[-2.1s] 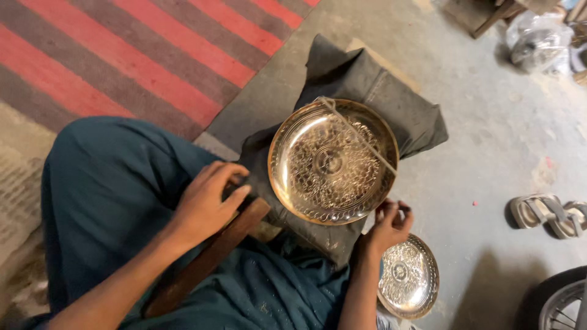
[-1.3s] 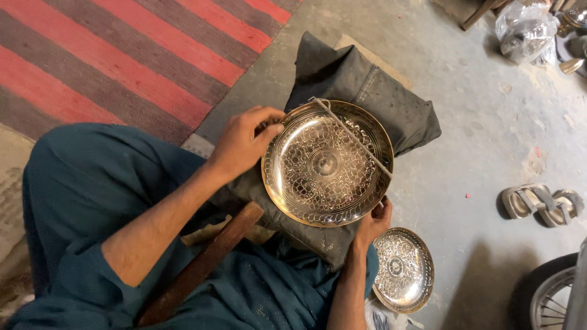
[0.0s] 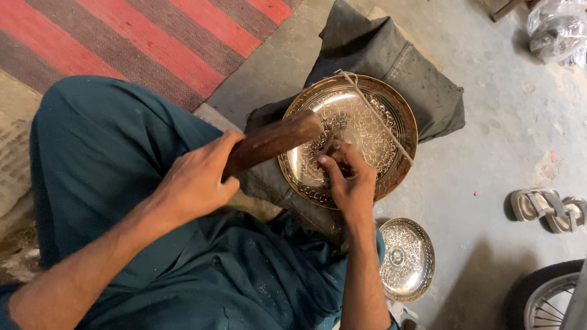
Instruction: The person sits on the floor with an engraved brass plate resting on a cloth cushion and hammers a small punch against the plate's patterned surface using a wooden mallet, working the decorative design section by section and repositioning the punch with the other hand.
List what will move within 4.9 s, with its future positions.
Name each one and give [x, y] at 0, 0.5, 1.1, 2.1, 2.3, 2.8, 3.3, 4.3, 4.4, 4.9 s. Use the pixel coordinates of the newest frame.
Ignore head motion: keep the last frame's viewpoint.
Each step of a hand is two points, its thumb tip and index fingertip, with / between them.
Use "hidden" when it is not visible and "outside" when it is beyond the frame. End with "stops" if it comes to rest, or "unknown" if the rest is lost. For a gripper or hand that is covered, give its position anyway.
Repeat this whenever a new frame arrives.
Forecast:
dark wooden mallet stick: [244, 154] [262, 129] [262, 125] [258, 125] [255, 123] [258, 124] [252, 123] [242, 130] [248, 122] [225, 189]
small metal punch: [332, 150] [331, 149] [331, 148] [330, 151] [329, 149] [328, 151] [330, 151] [325, 148] [324, 145] [449, 183]
left hand: [235, 178]/[241, 138] [252, 152]/[274, 100] [246, 136]/[279, 100] [248, 132]/[280, 96] [247, 131]/[279, 96] [246, 131]/[282, 103] [246, 131]/[279, 99] [239, 132]/[273, 100] [242, 133]/[267, 93] [220, 219]/[222, 171]
right hand: [323, 159]/[330, 144] [321, 158]/[330, 143] [321, 158]/[328, 146] [320, 161]/[326, 147] [320, 160]/[327, 146] [321, 160]/[327, 144] [321, 159]/[324, 142] [317, 158]/[320, 146] [316, 157]/[321, 142] [452, 178]/[458, 180]

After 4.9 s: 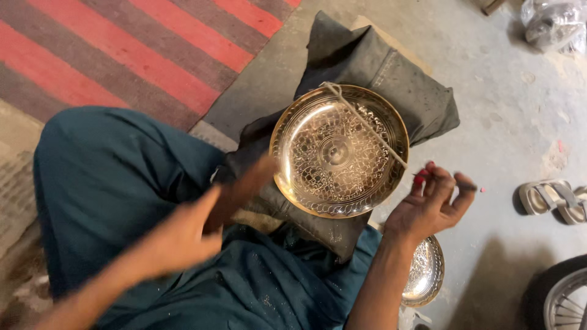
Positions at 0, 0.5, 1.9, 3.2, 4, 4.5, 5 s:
dark wooden mallet stick: [225, 204] [190, 277] [190, 277] [235, 194] [242, 148] [256, 144] [247, 145]
small metal punch: [449, 182] [390, 197] hidden [333, 161] stops
left hand: [222, 233]/[222, 185] [315, 188]/[305, 171] [293, 111]/[295, 106] [233, 219]/[231, 180] [236, 156]/[269, 118] [243, 151]/[276, 114] [238, 139]/[278, 119]
right hand: [452, 177]/[459, 179] [381, 183]/[393, 179] [372, 179]/[382, 172] [324, 168]/[328, 153] [322, 168]/[326, 154] stops

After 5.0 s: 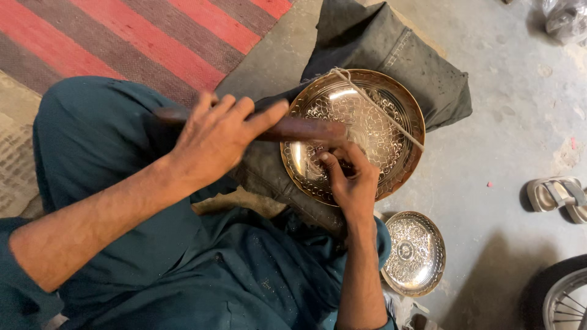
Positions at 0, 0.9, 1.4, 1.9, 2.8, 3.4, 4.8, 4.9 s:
dark wooden mallet stick: [251, 125] [248, 122] [265, 114] [251, 120] [259, 115] [266, 113] [218, 230] [218, 230]
left hand: [243, 121]/[284, 101] [243, 120]/[281, 97] [252, 131]/[276, 86] [244, 119]/[284, 97] [250, 128]/[283, 85] [249, 136]/[273, 87] [267, 155]/[261, 142] [280, 156]/[267, 149]
right hand: [325, 155]/[330, 143] [325, 156]/[330, 140] [325, 155]/[329, 141] [326, 155]/[329, 140] [328, 151]/[332, 137] [324, 154]/[328, 141] [409, 174]/[392, 170] [369, 174]/[366, 170]

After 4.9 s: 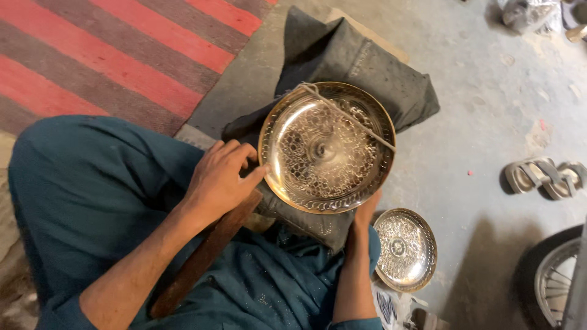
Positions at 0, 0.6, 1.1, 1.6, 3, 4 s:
dark wooden mallet stick: [207, 254] [207, 254] [207, 254] [207, 254] [207, 254] [214, 240]
left hand: [265, 169]/[251, 164] [264, 156]/[258, 154] [291, 114]/[288, 111] [290, 97]/[287, 80] [303, 84]/[303, 86] [218, 246]/[217, 215]
right hand: [355, 176]/[352, 172] [321, 180]/[319, 184] [322, 178]/[320, 181] [322, 181]/[319, 183] [323, 180]/[320, 179] [363, 190]/[362, 181]

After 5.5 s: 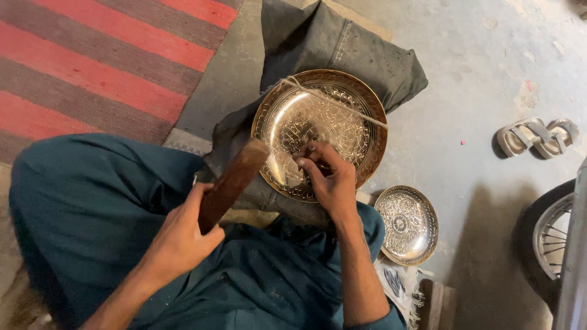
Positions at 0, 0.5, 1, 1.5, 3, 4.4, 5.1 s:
dark wooden mallet stick: [220, 199] [226, 180] [223, 176] [226, 157] [228, 145] [225, 146] [232, 138]
left hand: [220, 226]/[214, 190] [223, 204]/[220, 167] [218, 204]/[214, 169] [216, 177]/[230, 125] [221, 154]/[244, 114] [216, 146]/[247, 117] [226, 155]/[242, 109]

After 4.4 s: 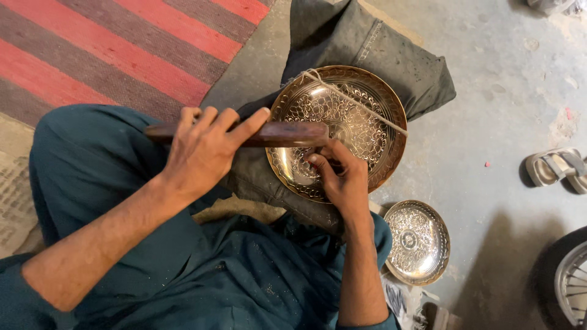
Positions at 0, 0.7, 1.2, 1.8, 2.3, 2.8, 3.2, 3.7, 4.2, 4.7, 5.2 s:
dark wooden mallet stick: [238, 134] [245, 126] [244, 131] [230, 130] [219, 180] [211, 242] [211, 242] [211, 242] [218, 238] [221, 193] [234, 147]
small metal punch: [320, 150] [318, 147] [323, 145] [316, 147] [429, 160] [396, 180] [406, 182] [421, 186] [441, 190] [325, 142] [323, 142]
left hand: [229, 135]/[264, 109] [238, 144]/[259, 100] [236, 153]/[258, 107] [226, 128]/[262, 102] [218, 202]/[227, 160] [246, 180]/[240, 166] [270, 159]/[256, 157] [303, 86]/[300, 81] [229, 245]/[225, 214] [228, 223]/[224, 185] [226, 170]/[242, 120]
right hand: [312, 158]/[314, 144] [312, 157]/[312, 144] [314, 153]/[316, 141] [311, 155]/[315, 137] [426, 156]/[436, 155] [382, 174]/[391, 169] [366, 171]/[380, 161] [375, 172]/[380, 163] [437, 183]/[445, 184] [317, 151]/[319, 142] [314, 150]/[321, 133]

